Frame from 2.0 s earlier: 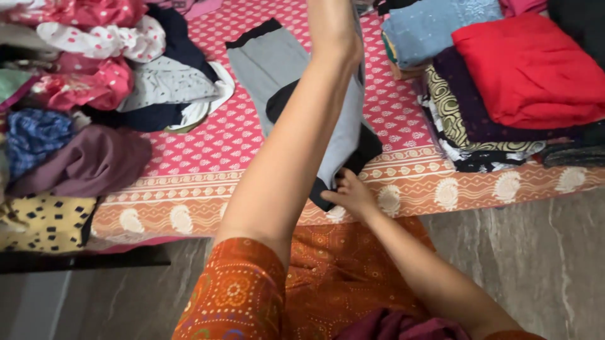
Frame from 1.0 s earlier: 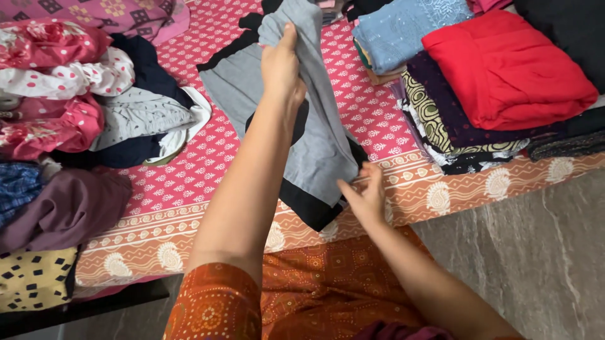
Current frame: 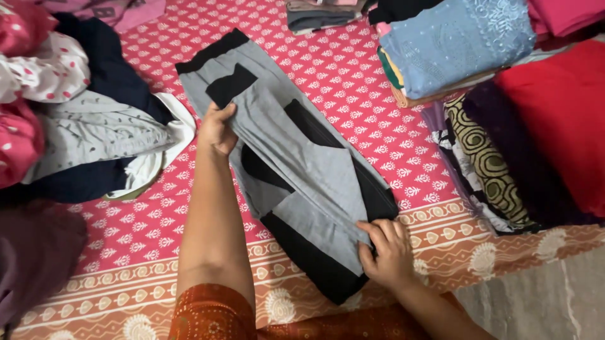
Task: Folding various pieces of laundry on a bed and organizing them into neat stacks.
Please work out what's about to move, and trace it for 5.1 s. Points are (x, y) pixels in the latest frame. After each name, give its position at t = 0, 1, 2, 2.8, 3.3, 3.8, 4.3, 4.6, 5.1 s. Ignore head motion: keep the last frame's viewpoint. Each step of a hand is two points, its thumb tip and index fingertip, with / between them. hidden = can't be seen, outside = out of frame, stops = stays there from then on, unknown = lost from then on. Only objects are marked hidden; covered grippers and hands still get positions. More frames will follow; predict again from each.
grey and black sweatshirt: (288, 168) (283, 165) (293, 150) (335, 254) (322, 174) (298, 150) stops
left hand: (236, 104)/(233, 89) (227, 94)/(227, 73) (321, 224)/(269, 206) outside (235, 166)/(253, 161) (250, 166)/(235, 167) (255, 194)/(253, 203) (285, 158)/(276, 144) (293, 154)/(262, 137)
right hand: (363, 242)/(361, 222) (341, 155)/(346, 153) (373, 178)/(391, 165) (439, 328)/(418, 316) (378, 139)/(370, 129) (328, 136)/(332, 119) (354, 157)/(368, 160) (296, 149)/(291, 128) (305, 128)/(321, 98)

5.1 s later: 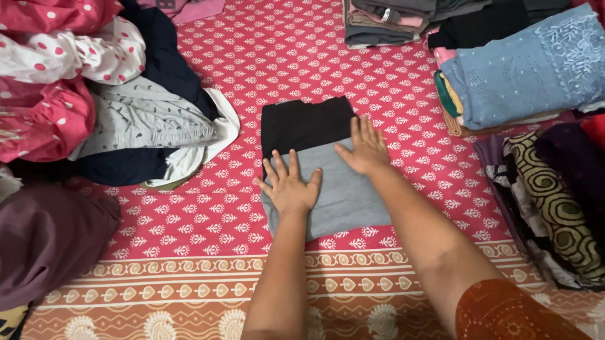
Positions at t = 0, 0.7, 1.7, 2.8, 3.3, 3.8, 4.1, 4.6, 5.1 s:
grey and black sweatshirt: (321, 168) (333, 174) (405, 244) (382, 247) (401, 243) (423, 259) (398, 253) (377, 252) (373, 251)
left hand: (320, 171)/(290, 148) (236, 225)/(250, 207) (297, 257)/(297, 240) (303, 226)/(298, 228) (336, 230)/(302, 224) (226, 247)/(210, 227) (206, 262)/(172, 263) (308, 227)/(284, 223) (304, 213)/(303, 209)
right hand: (335, 145)/(356, 116) (357, 230)/(323, 222) (491, 248)/(474, 204) (436, 240)/(430, 220) (509, 263)/(519, 183) outside (588, 238)/(580, 164) (546, 227)/(540, 144) (551, 247)/(542, 166)

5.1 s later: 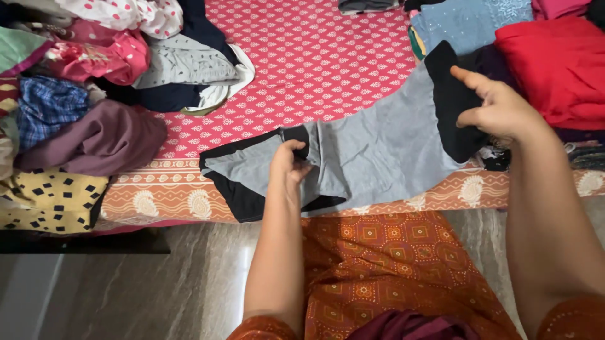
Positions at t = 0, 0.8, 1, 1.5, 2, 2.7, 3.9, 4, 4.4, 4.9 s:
grey and black sweatshirt: (350, 159) (341, 158) (337, 159) (339, 163) (327, 168) (311, 176) (303, 173) (304, 173) (363, 151) (324, 166)
left hand: (301, 142)/(300, 143) (368, 128)/(366, 130) (370, 132)/(365, 132) (307, 141)/(311, 144) (368, 131)/(362, 138) (275, 151)/(283, 152) (278, 182)/(266, 161) (309, 181)/(306, 162) (371, 168)/(364, 149) (289, 158)/(290, 163)
right hand: (460, 124)/(451, 72) (453, 127)/(446, 75) (452, 129)/(445, 76) (437, 126)/(425, 73) (418, 130)/(401, 74) (304, 157)/(292, 117) (354, 174)/(350, 143) (360, 170)/(357, 140) (402, 140)/(392, 102) (306, 194)/(292, 179)

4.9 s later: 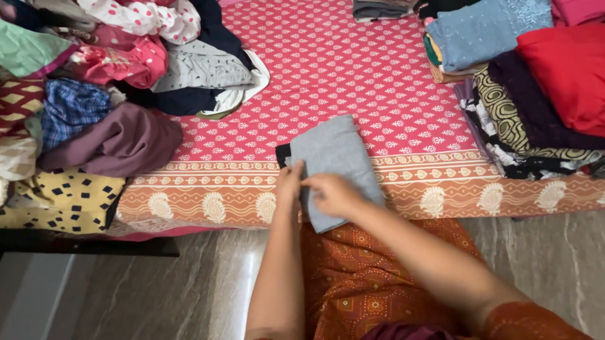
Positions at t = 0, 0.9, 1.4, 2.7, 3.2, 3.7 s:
grey and black sweatshirt: (336, 170) (325, 179) (321, 177) (335, 172) (383, 92) hidden
left hand: (300, 162)/(300, 166) (280, 153)/(275, 152) (277, 153)/(275, 160) (319, 165)/(307, 156) (350, 96)/(349, 94) (317, 100)/(325, 96)
right hand: (318, 197)/(304, 182) (307, 174)/(308, 143) (313, 164)/(327, 138) (382, 173)/(362, 171) (410, 78)/(411, 73) unknown

